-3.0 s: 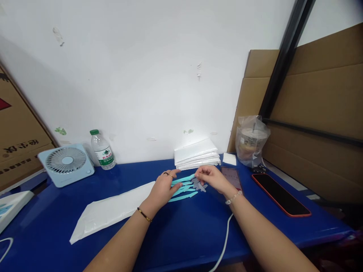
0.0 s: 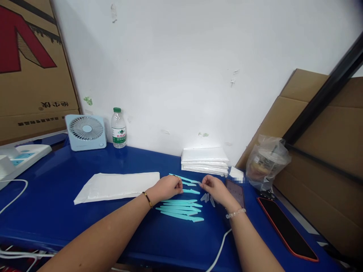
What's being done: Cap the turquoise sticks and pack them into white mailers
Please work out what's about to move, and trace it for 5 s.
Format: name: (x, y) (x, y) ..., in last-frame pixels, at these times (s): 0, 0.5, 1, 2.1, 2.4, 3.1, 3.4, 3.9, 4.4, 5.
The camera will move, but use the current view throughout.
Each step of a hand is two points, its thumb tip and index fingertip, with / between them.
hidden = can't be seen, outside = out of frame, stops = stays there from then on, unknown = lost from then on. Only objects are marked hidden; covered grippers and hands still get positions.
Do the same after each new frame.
turquoise stick: (188, 191) (188, 180) (189, 181) hidden hidden hidden hidden hidden hidden hidden
left hand: (183, 191)/(181, 191) (185, 183)/(181, 183) (185, 184)/(181, 184) (177, 187)/(179, 189) (179, 185)/(181, 187) (186, 203)/(184, 200) (183, 192)/(181, 193) (189, 195)/(186, 189) (184, 195)/(181, 196) (188, 212)/(185, 206)
right hand: (200, 184)/(203, 186) (209, 172)/(207, 174) (201, 180)/(200, 179) (204, 184)/(202, 185) (199, 186)/(198, 188) (206, 197)/(206, 196) (206, 199)/(206, 198) (208, 195)/(205, 193) (204, 200)/(203, 200) (220, 210)/(216, 204)

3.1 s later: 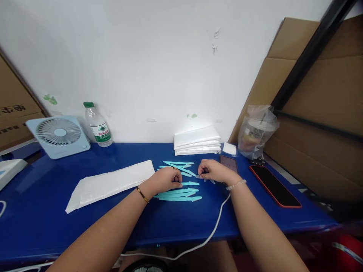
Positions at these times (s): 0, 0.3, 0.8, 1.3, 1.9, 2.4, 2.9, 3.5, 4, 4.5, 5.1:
bunch of turquoise sticks: (180, 192) (180, 192) (180, 192) (180, 192) (180, 192) (180, 192) (180, 192) (180, 192) (180, 192) (180, 192) (184, 174)
turquoise stick: hidden hidden hidden hidden hidden (181, 199) (181, 199) (188, 195) (186, 172) (187, 172) hidden
left hand: (182, 187)/(180, 184) (178, 177)/(176, 179) (184, 180)/(181, 174) (179, 180)/(177, 181) (185, 195)/(181, 190) (176, 186)/(177, 189) (180, 180)/(182, 182) (181, 197)/(181, 197) (178, 177)/(179, 180) (180, 176)/(179, 180) (184, 183)/(182, 167)
right hand: (201, 177)/(201, 176) (201, 179)/(201, 178) (202, 176)/(200, 173) (199, 181)/(199, 181) (215, 187)/(211, 182) (200, 174)/(201, 173) (195, 178)/(198, 176) (215, 173)/(214, 174) (201, 164)/(202, 164) (200, 170)/(198, 168) (191, 186)/(186, 163)

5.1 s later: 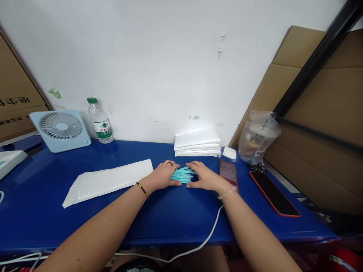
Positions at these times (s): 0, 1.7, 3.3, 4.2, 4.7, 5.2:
white bubble mailer: (108, 181) (108, 181) (164, 183) (164, 189) (156, 188) (151, 186)
bunch of turquoise sticks: (183, 175) outside hidden (151, 205) hidden hidden
left hand: (182, 184)/(182, 168) (192, 237)/(192, 247) (170, 166)/(173, 159) (170, 169)/(176, 158) (153, 169)/(166, 161) (140, 168)/(157, 167)
right hand: (189, 187)/(185, 164) (186, 242)/(188, 248) (148, 205)/(150, 194) (174, 199)/(170, 195) (168, 206)/(172, 200) (169, 210)/(165, 199)

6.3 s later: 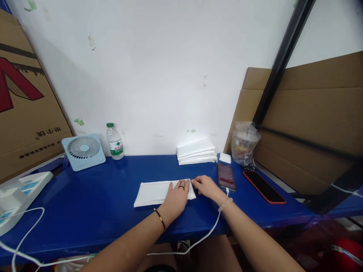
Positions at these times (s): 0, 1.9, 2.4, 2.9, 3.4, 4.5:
white bubble mailer: (163, 193) (150, 156) stops
white bubble mailer: hidden (186, 180) (178, 177) (173, 170) (154, 157) (179, 166)
bunch of turquoise sticks: hidden hidden hidden (194, 189) (180, 191) (180, 193)
right hand: (193, 180)/(195, 186) (215, 177)/(203, 178) (209, 192)/(202, 176) (192, 196)/(189, 177) (190, 195)/(184, 183) (195, 182)/(195, 182)

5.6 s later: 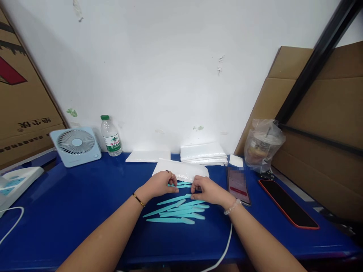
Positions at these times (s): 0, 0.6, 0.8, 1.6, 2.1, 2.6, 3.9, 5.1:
left hand: (178, 192)/(175, 187) (177, 185)/(176, 183) (186, 193)/(184, 192) (176, 199)/(174, 198) (179, 191)/(179, 183) (178, 198)/(179, 191) (181, 199)/(179, 196) (182, 199)/(182, 200)
right hand: (192, 197)/(194, 194) (210, 197)/(210, 193) (207, 199)/(208, 197) (192, 192)/(192, 190) (200, 190)/(199, 183) (205, 180)/(206, 187) (197, 206)/(198, 201) (195, 200)/(197, 200)

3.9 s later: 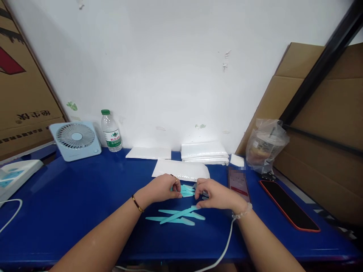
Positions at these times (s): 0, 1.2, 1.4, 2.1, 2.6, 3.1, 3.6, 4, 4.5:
turquoise stick: (170, 220) (170, 220) (170, 220) (187, 203) hidden hidden hidden hidden hidden
turquoise stick: hidden hidden hidden hidden (185, 185) (180, 174) (181, 177) (181, 177) (183, 181)
clear plastic cap: hidden hidden hidden hidden (199, 184) (204, 175) (202, 175) (205, 175) (192, 181)
left hand: (181, 197)/(179, 193) (182, 197)/(182, 198) (180, 195)/(180, 197) (180, 205)/(179, 206) (182, 188)/(179, 190) (180, 176)/(178, 178) (180, 179)/(178, 180) (181, 179)/(178, 180) (183, 183)/(183, 180)
right hand: (198, 204)/(198, 199) (195, 198)/(197, 198) (196, 198)/(198, 197) (207, 192)/(208, 193) (201, 186)/(201, 188) (204, 173)/(203, 175) (204, 174)/(202, 172) (204, 172)/(202, 173) (195, 178)/(194, 181)

